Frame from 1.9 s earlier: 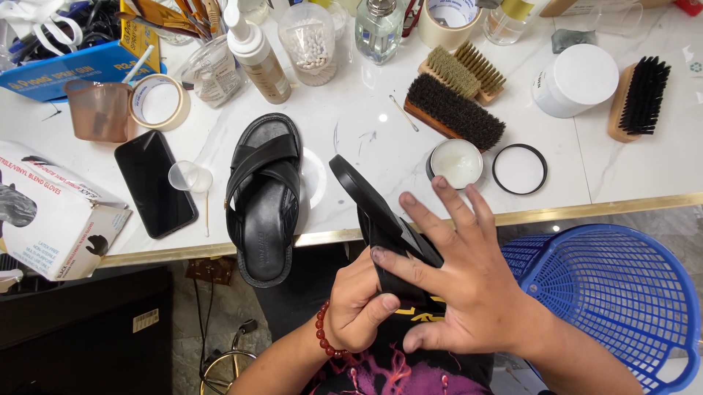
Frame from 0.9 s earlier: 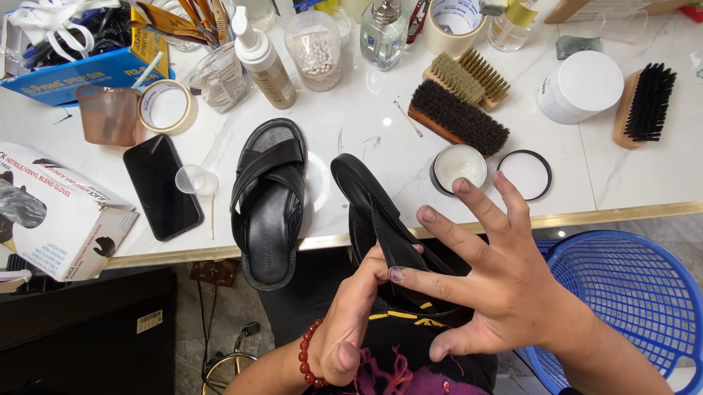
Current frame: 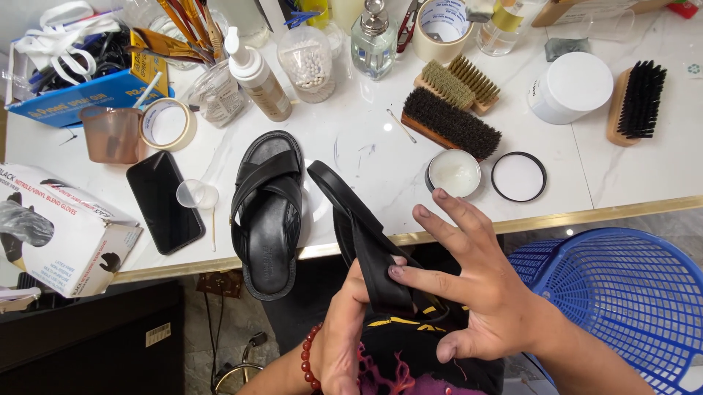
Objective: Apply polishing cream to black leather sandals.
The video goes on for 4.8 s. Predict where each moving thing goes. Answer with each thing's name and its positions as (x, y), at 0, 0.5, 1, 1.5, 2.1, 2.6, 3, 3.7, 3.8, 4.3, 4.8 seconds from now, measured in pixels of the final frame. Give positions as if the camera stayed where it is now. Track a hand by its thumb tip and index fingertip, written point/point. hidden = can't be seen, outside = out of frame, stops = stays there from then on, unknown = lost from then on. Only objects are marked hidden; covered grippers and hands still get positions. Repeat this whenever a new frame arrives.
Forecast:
black leather sandal: (368, 244) (377, 251) (385, 255) (381, 247) (387, 229) (396, 212) (395, 209) (388, 216) (391, 220) (392, 222) (391, 230)
left hand: outside/(393, 291) outside/(403, 293) (397, 394)/(402, 295) (385, 359)/(387, 277) (351, 201)/(388, 217) (378, 168)/(402, 191) (367, 166)/(397, 186) (350, 167)/(387, 187) (349, 171)/(388, 192) (386, 203)/(392, 202) (359, 260)/(348, 233)
right hand: (437, 357)/(397, 270) (424, 355)/(392, 257) (443, 321)/(398, 260) (437, 295)/(379, 236) (427, 234)/(387, 191) (430, 260)/(408, 220) (439, 262)/(411, 231) (427, 271)/(405, 224) (424, 289)/(398, 242) (416, 251)/(410, 197) (479, 246)/(447, 190)

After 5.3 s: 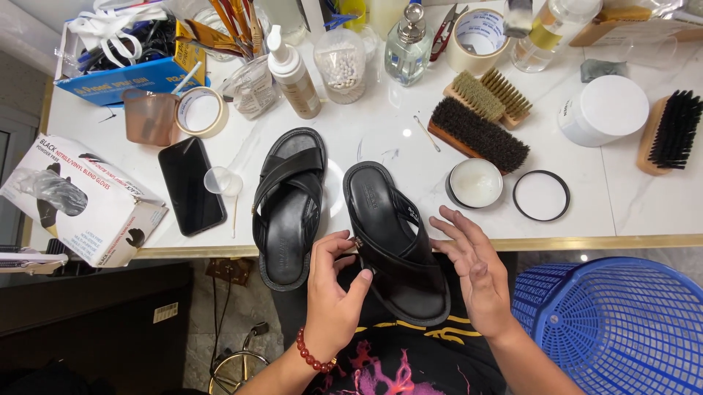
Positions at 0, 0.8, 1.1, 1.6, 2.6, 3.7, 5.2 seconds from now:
black leather sandal: (395, 244) (413, 291) (410, 274) (392, 209) (377, 209) (374, 203) (374, 203)
round polishing cream tin: (475, 183) (475, 183) (475, 183) (475, 183) (475, 183) (478, 181) (402, 273)
black round tin lid: (540, 195) (540, 195) (540, 195) (540, 195) (541, 188) (485, 183) (411, 277)
left hand: (366, 271)/(350, 242) (327, 247)/(365, 228) (362, 276)/(419, 240) (355, 247)/(389, 215) (375, 273)/(335, 220) (392, 318)/(397, 299) (375, 243)/(425, 238)
right hand: (485, 264)/(455, 211) (520, 217)/(402, 170) (447, 218)/(391, 132) (569, 269)/(562, 222) (516, 212)/(573, 148) (450, 192)/(477, 192) (390, 352)/(379, 305)

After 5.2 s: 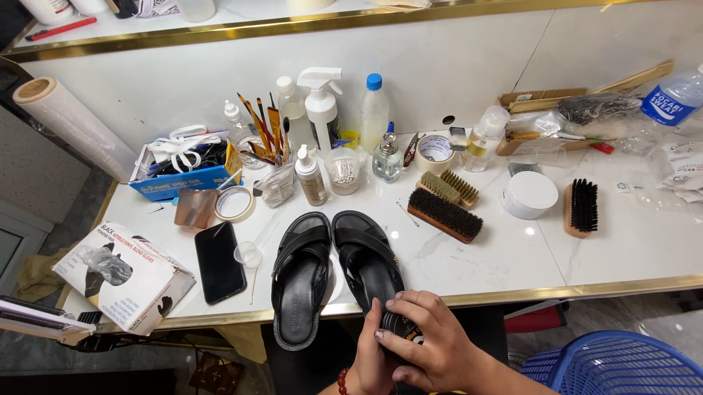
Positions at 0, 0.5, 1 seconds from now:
round polishing cream tin: (398, 329) (387, 300) (431, 310)
black round tin lid: (404, 327) (388, 294) (430, 306)
left hand: (373, 302)/(414, 299) (363, 297)/(389, 276) (409, 269)/(441, 281)
right hand: (391, 374)/(380, 333) (387, 336)/(375, 297) (434, 349)/(421, 312)

